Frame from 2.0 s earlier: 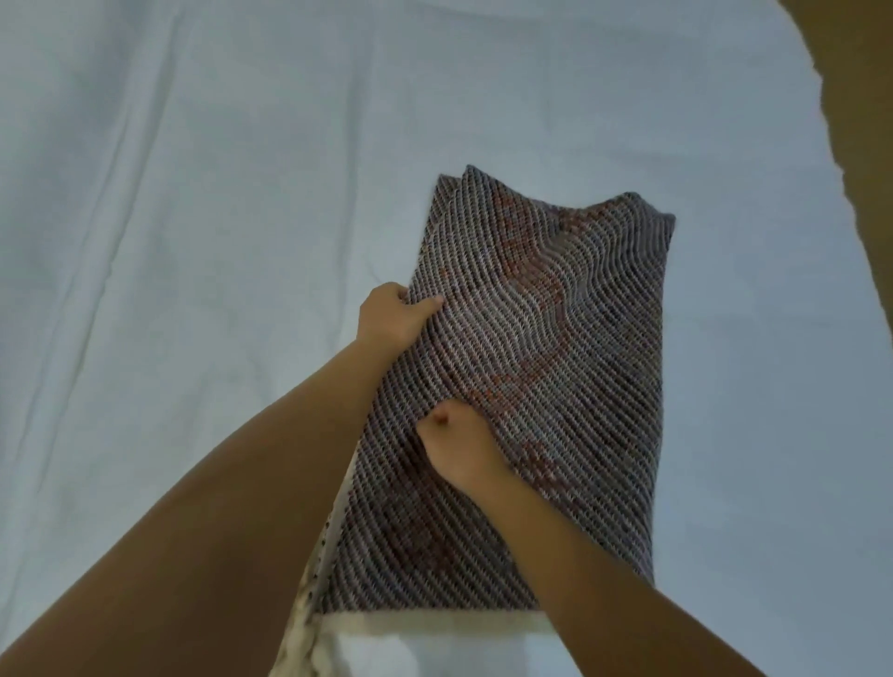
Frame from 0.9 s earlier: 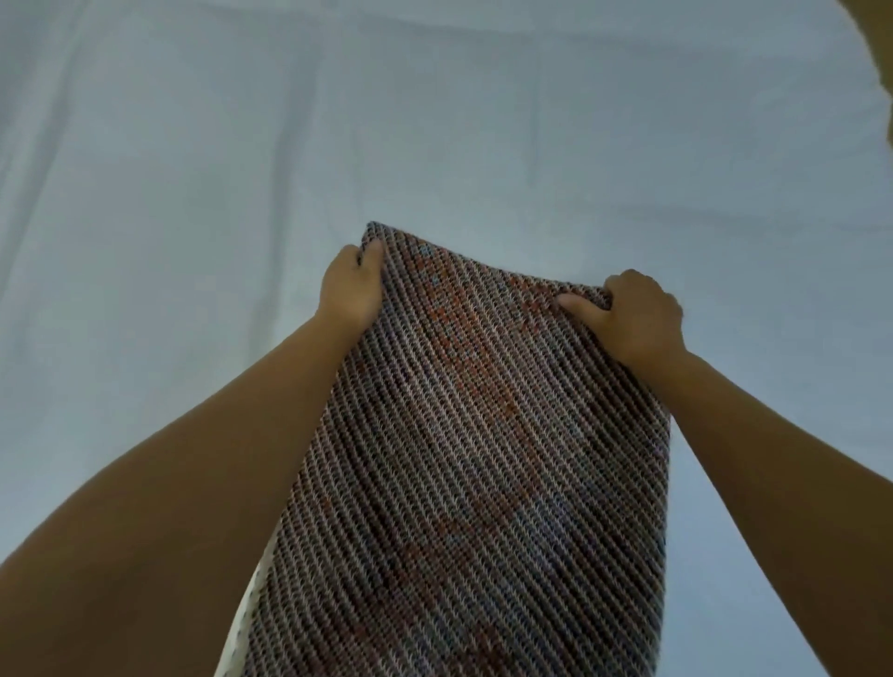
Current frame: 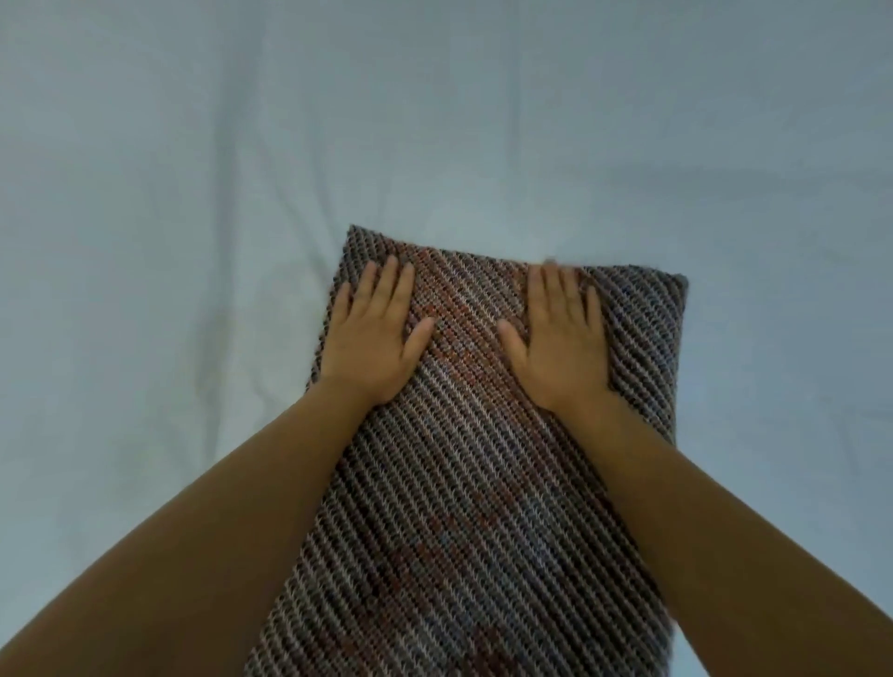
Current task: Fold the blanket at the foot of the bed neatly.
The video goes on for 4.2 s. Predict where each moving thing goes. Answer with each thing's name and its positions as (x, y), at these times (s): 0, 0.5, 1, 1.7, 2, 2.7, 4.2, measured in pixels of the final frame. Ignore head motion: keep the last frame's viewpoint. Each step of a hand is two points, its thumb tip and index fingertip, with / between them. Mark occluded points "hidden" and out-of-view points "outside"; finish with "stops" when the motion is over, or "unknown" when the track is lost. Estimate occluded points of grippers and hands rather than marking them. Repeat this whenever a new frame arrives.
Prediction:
grey and rust diagonal-striped knit blanket with tassels: (474, 510) (474, 510) (474, 510) (474, 510) (474, 510) (469, 497) outside
left hand: (426, 315)/(405, 260) (435, 433)/(416, 368) (351, 529)/(312, 468) outside/(289, 640) (406, 593)/(380, 513) (478, 350)/(465, 233) outside
right hand: (501, 317)/(537, 262) (452, 443)/(476, 377) (553, 537)/(600, 489) outside/(582, 671) (542, 630)/(581, 562) (556, 327)/(590, 260) outside

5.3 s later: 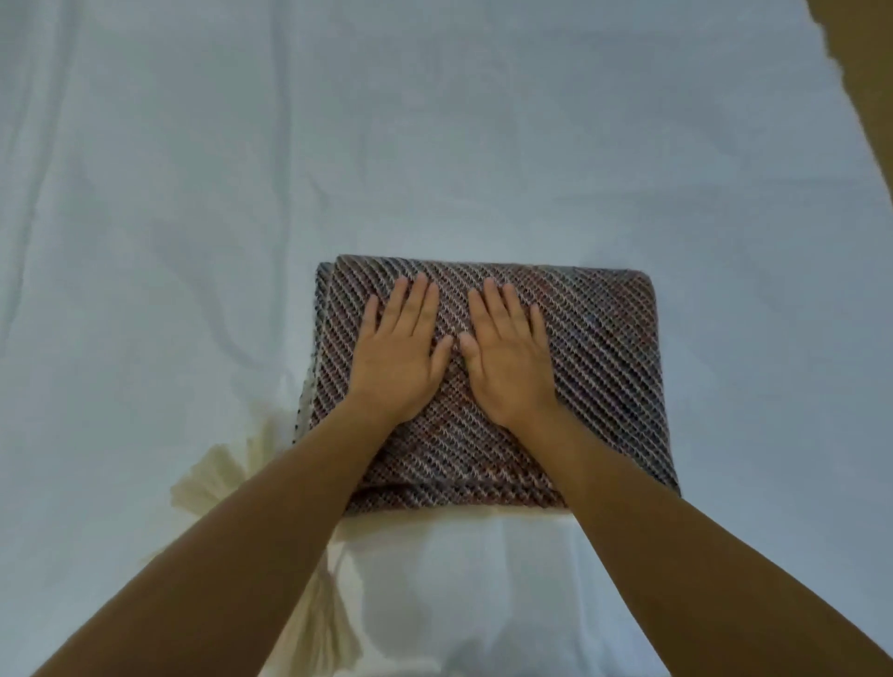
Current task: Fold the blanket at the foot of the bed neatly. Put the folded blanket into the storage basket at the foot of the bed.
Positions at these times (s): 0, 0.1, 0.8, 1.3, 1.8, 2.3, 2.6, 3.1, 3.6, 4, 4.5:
grey and rust diagonal-striped knit blanket with tassels: (488, 380) (488, 380) (488, 380) (486, 383) (481, 383) (679, 487) outside outside outside hidden hidden
left hand: (447, 332)/(430, 277) (437, 349)/(406, 293) (433, 423)/(400, 376) (420, 446)/(336, 400) (454, 359)/(350, 333) (657, 461)/(622, 421) outside outside unknown
right hand: (466, 331)/(476, 285) (486, 339)/(505, 293) (435, 424)/(455, 372) (572, 446)/(590, 399) (537, 374)/(644, 363) (804, 519)/(842, 503) outside outside unknown

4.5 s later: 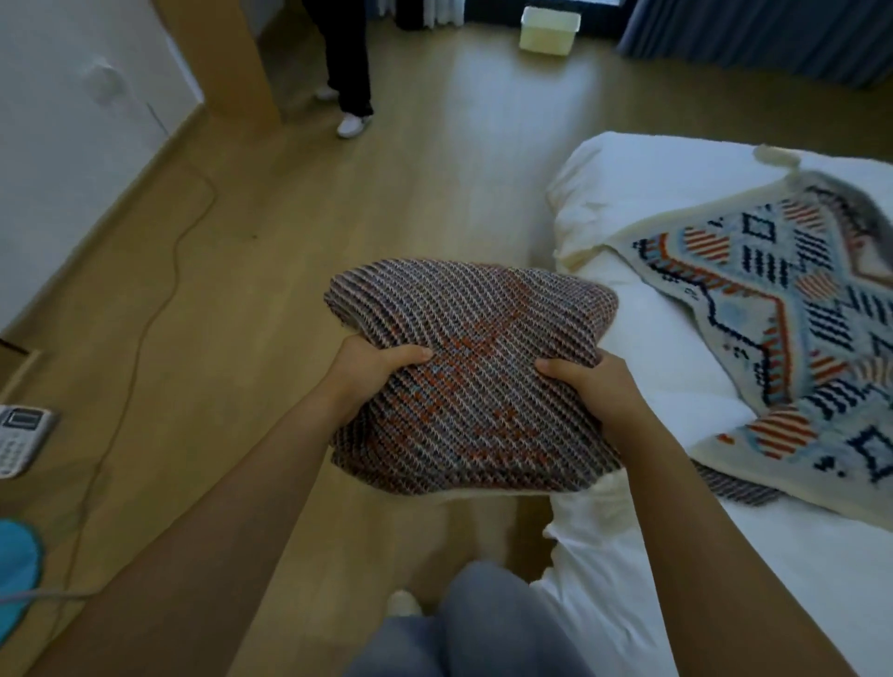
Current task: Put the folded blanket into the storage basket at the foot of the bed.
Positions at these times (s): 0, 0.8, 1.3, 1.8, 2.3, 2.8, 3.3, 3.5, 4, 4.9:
grey and rust diagonal-striped knit blanket with tassels: (474, 377) (531, 88) (565, 8) outside outside outside outside outside outside (549, 29)
left hand: (435, 348)/(416, 329) (510, 67)/(497, 72) outside outside outside outside outside outside outside (536, 23)/(523, 22)
right hand: (535, 358)/(552, 346) (569, 79)/(582, 88) outside/(607, 16) outside outside outside outside outside outside (559, 32)/(570, 33)

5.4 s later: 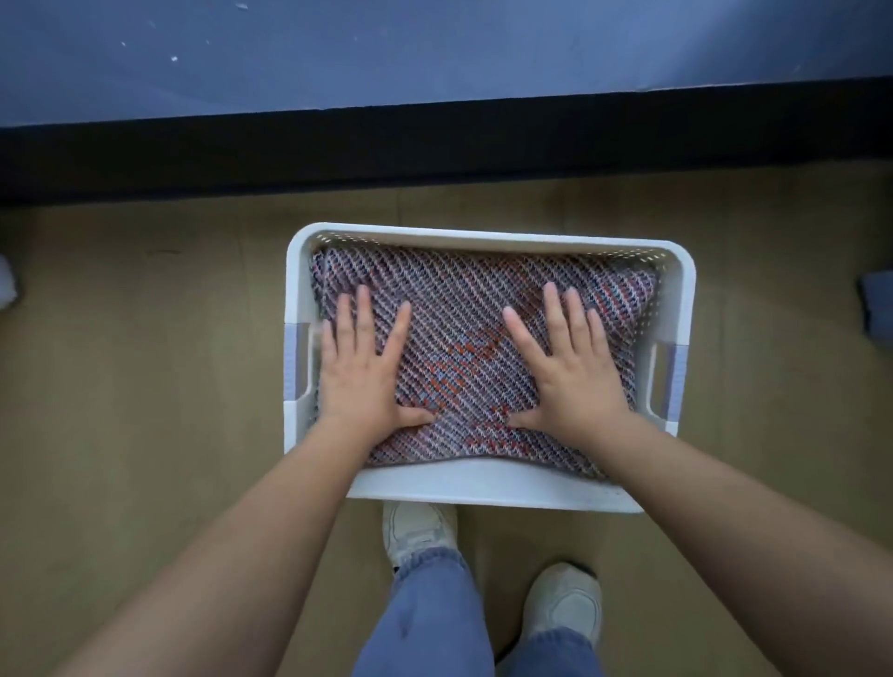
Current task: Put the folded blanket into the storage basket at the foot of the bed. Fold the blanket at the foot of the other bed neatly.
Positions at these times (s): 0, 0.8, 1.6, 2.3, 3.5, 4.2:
left hand: (445, 408)/(403, 292) (447, 465)/(387, 358) unknown
right hand: (502, 419)/(516, 300) (563, 437)/(576, 406) unknown

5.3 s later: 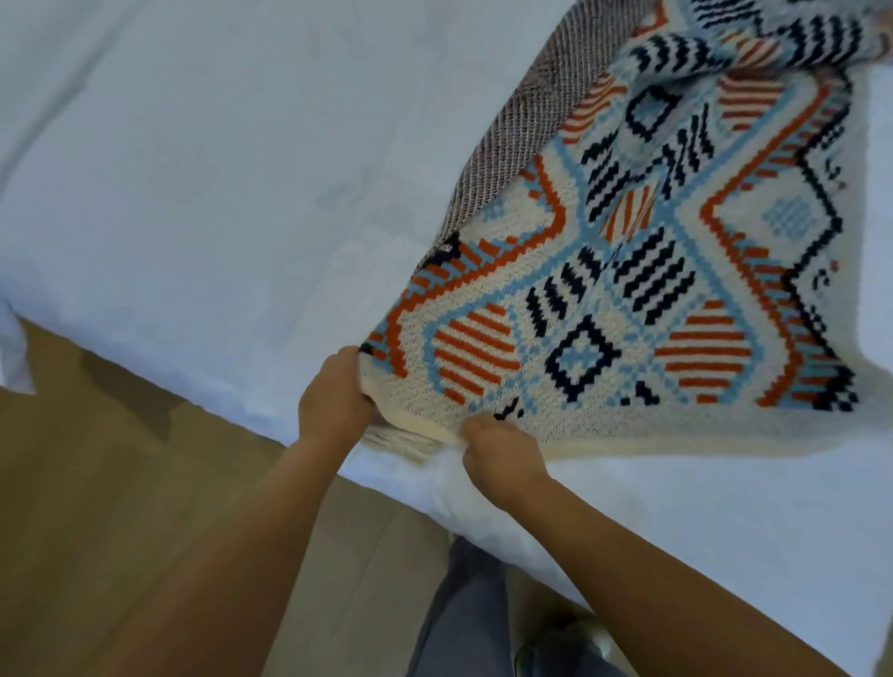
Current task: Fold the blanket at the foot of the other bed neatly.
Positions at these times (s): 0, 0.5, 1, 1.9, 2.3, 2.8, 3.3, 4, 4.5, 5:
cream, orange and blue geometric blanket with tassels: (649, 174) (614, 168) (650, 170) (649, 172) (656, 216) (646, 184) (646, 184) (646, 184) (646, 184) (693, 173)
left hand: (370, 388)/(365, 357) (251, 357)/(277, 312) (528, 430)/(541, 354) (731, 476)/(736, 442) (690, 607)/(711, 557) outside outside outside outside (891, 111)/(854, 91)
right hand: (477, 437)/(469, 424) (415, 418)/(412, 422) (590, 417)/(585, 409) (892, 510)/(856, 491) (834, 662)/(816, 616) outside outside outside outside outside

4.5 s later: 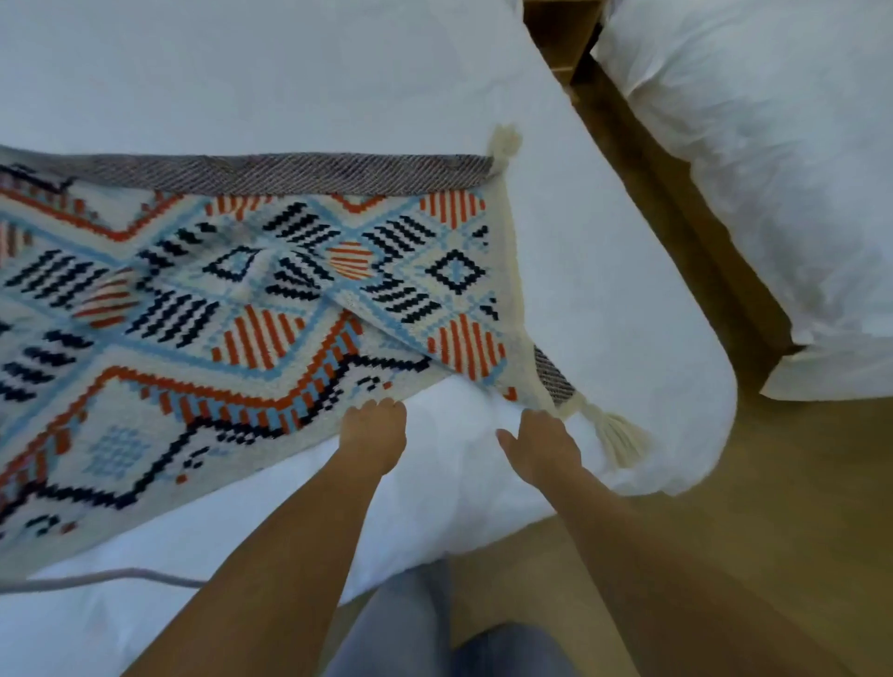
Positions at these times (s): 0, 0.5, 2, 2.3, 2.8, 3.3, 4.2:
cream, orange and blue geometric blanket with tassels: (216, 286) (229, 289) (326, 316) (347, 318) (341, 255) (311, 256) (352, 220)
left hand: (393, 421)/(393, 409) (431, 395)/(425, 359) (527, 481)/(517, 443) (538, 470)/(522, 437) (527, 285)/(503, 271) (497, 237)/(475, 224) (531, 226)/(509, 201)
right hand: (501, 422)/(525, 413) (500, 394)/(528, 375) (592, 402)/(606, 413) (594, 395)/(609, 393) (548, 257)/(553, 263) (485, 179)/(478, 173) (504, 152)/(512, 142)

